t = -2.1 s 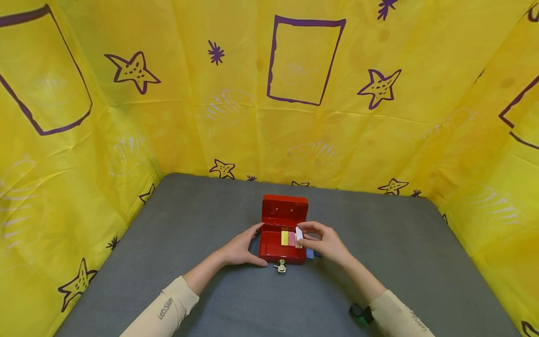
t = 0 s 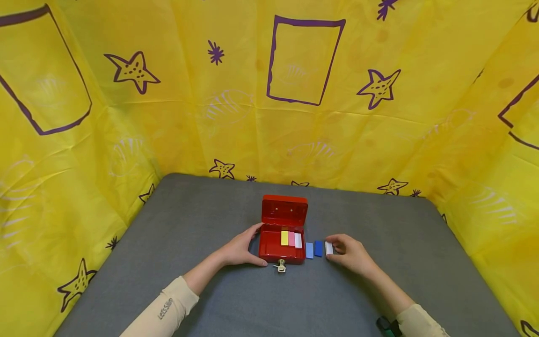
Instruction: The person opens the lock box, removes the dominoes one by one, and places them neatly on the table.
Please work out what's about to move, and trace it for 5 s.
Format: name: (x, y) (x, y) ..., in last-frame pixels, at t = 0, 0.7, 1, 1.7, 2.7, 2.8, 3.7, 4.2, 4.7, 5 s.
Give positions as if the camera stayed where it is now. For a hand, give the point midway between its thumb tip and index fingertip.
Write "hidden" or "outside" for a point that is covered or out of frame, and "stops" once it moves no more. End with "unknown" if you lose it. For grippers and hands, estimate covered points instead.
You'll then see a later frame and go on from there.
right hand: (325, 250) (324, 251) (324, 251) (324, 247) (309, 236) (306, 236) (288, 235) (282, 238) (278, 241) (277, 242)

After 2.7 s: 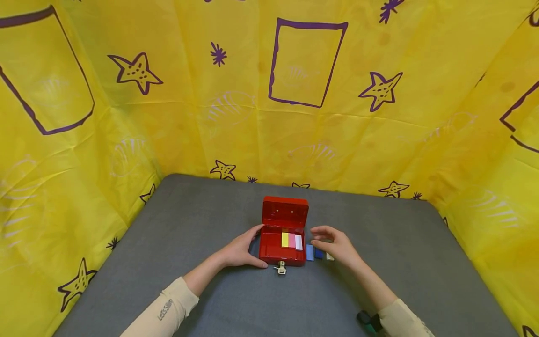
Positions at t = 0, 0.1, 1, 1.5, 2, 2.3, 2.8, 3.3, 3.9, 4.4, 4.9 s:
yellow domino: (285, 240) (285, 240) (285, 240) (285, 240) (285, 240) (285, 240) (284, 242) (280, 244) (274, 246) (271, 248) (269, 248)
right hand: (310, 238) (307, 237) (289, 237) (283, 240) (279, 242) (277, 244) (276, 245) (272, 247) (266, 249) (263, 250) (261, 250)

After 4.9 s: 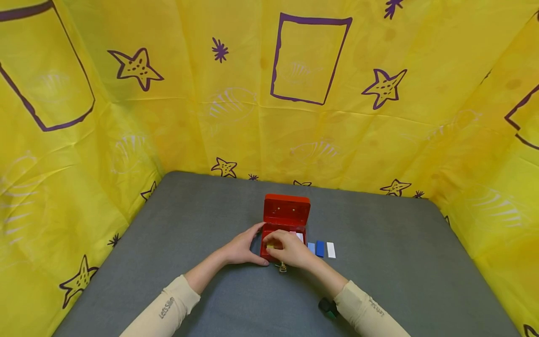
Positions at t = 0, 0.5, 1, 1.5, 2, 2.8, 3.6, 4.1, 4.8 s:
yellow domino: (270, 246) (270, 244) (270, 244) (270, 244) (271, 243) (277, 240) (290, 236) (301, 235) (314, 238)
right hand: (262, 248) (266, 245) (265, 246) (265, 246) (265, 246) (272, 242) (286, 238) (297, 238) (311, 240)

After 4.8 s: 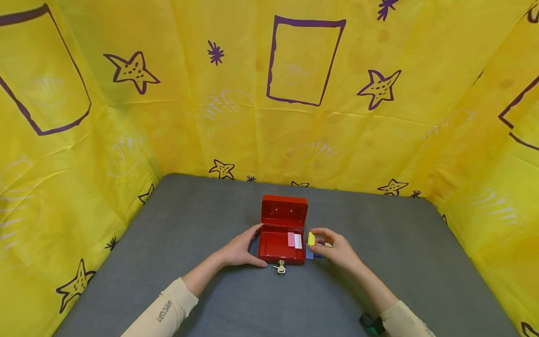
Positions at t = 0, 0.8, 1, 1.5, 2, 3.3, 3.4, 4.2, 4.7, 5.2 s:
yellow domino: (312, 239) (326, 243) (332, 245) (339, 249) stops
right hand: (308, 241) (324, 245) (329, 247) (335, 252) (336, 253) (336, 250) (336, 249) (331, 245) (321, 241) (311, 238)

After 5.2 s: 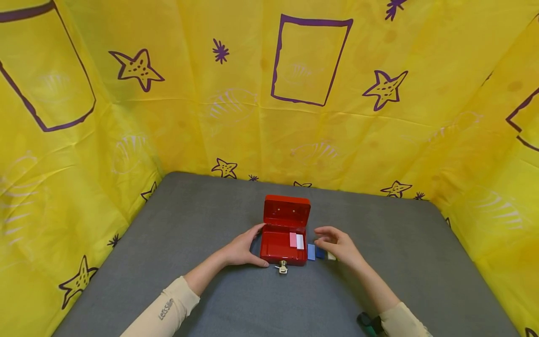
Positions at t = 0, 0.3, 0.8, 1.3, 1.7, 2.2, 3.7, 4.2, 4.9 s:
pink domino: (293, 240) (293, 240) (293, 240) (293, 240) (293, 240) (293, 240) (289, 243) (284, 243) (278, 244)
right hand: (313, 239) (307, 237) (298, 238) (293, 239) (290, 241) (287, 242) (278, 247) (274, 248) (268, 247)

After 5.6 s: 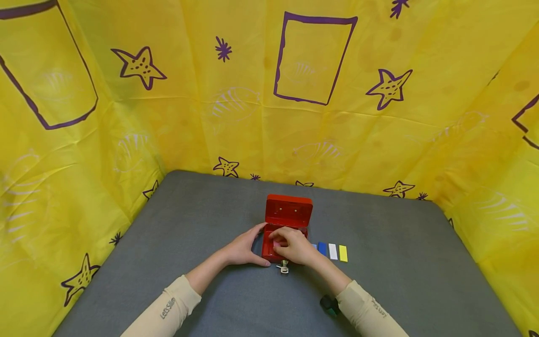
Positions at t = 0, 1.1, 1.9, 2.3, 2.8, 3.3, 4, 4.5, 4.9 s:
pink domino: (276, 243) (273, 243) (274, 244) (278, 244) (281, 243) (286, 241) (293, 240) (301, 240) (310, 240)
right hand: (269, 245) (268, 245) (271, 246) (273, 246) (277, 246) (282, 244) (289, 243) (298, 242) (307, 243)

